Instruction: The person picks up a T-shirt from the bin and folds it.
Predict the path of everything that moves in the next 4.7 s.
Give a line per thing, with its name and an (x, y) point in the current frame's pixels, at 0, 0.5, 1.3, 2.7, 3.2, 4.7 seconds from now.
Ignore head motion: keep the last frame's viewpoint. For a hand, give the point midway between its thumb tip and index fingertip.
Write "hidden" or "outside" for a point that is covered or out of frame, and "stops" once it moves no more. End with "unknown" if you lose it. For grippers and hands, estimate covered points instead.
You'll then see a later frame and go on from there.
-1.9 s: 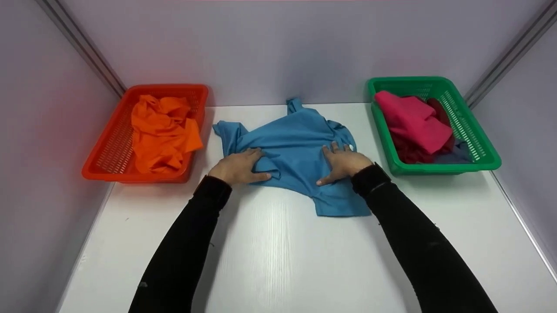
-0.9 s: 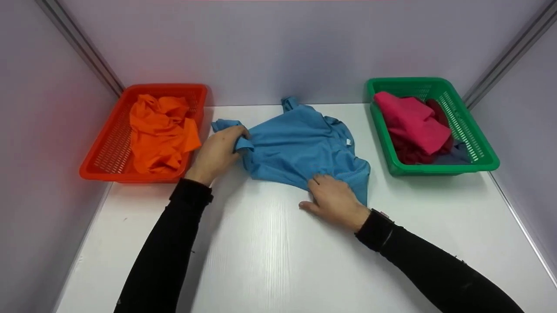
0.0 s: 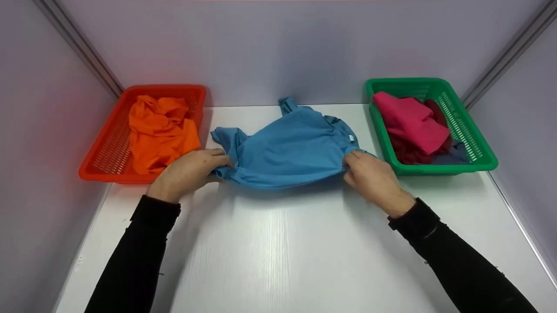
blue T-shirt: (293, 153) (291, 165) (295, 171) (295, 177) (295, 179) (294, 201)
left hand: (226, 177) (217, 204) (251, 206) (244, 201) (256, 179) (239, 146)

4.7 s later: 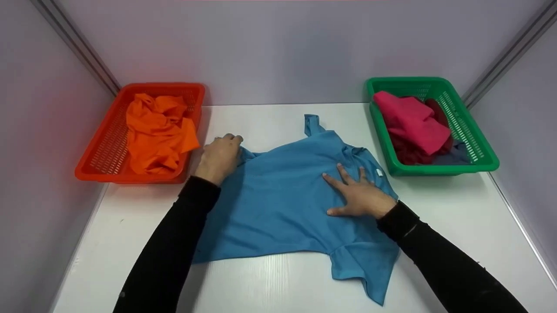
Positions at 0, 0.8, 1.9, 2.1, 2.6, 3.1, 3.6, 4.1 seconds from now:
left hand: (238, 146) (230, 152) (240, 156) (232, 149) (234, 142) (255, 162) stops

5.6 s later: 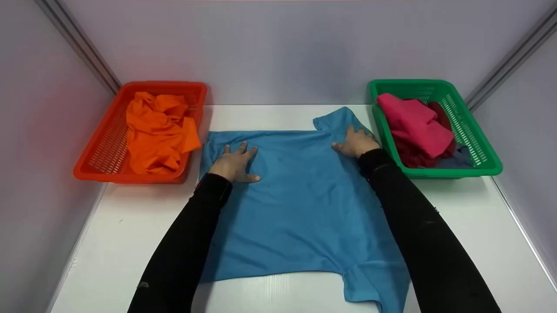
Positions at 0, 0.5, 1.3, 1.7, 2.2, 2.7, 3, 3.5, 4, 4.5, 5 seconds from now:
blue T-shirt: hidden (296, 200) (296, 199) (296, 198) (295, 192) (294, 177) (294, 169) (295, 170) (295, 170) (295, 170) (294, 161)

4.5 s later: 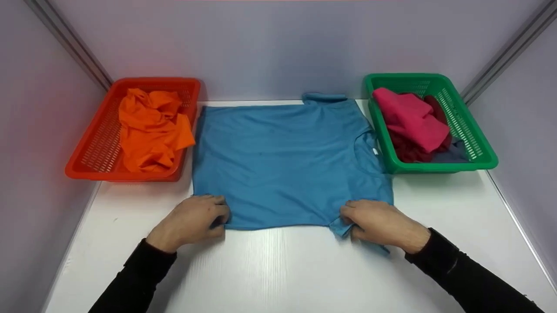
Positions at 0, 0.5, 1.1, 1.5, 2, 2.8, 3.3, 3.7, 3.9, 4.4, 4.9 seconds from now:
blue T-shirt: (290, 166) (289, 157) (287, 162) (288, 174) (288, 170) (286, 169) (286, 172) (291, 187) (294, 195) stops
left hand: (218, 226) (216, 187) (203, 208) (196, 218) (206, 185) (237, 179) (245, 181) (251, 200) (254, 206) (245, 173) (239, 151)
right hand: (354, 227) (359, 179) (365, 196) (363, 203) (351, 164) (320, 165) (318, 174) (326, 189) (330, 195) (323, 152) (326, 123)

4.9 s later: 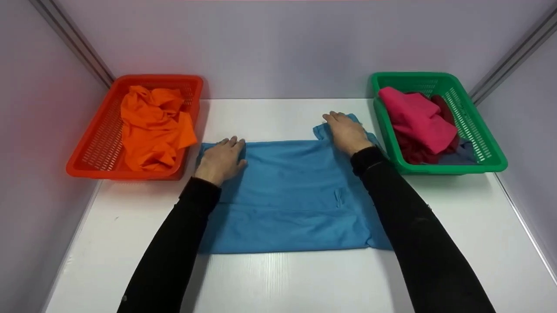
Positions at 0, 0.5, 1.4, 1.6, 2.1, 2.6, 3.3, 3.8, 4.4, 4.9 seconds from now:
blue T-shirt: (296, 197) (296, 196) (297, 184) (297, 186) (298, 193) (298, 198) (297, 197) (297, 196) (288, 195) (287, 197)
left hand: (242, 150) (232, 146) (227, 137) (228, 140) (222, 157) (217, 175) (235, 178) (261, 188) (255, 204) (265, 198)
right hand: (330, 122) (334, 122) (348, 116) (348, 126) (358, 156) (372, 195) (346, 201) (327, 199) (314, 175) (300, 190)

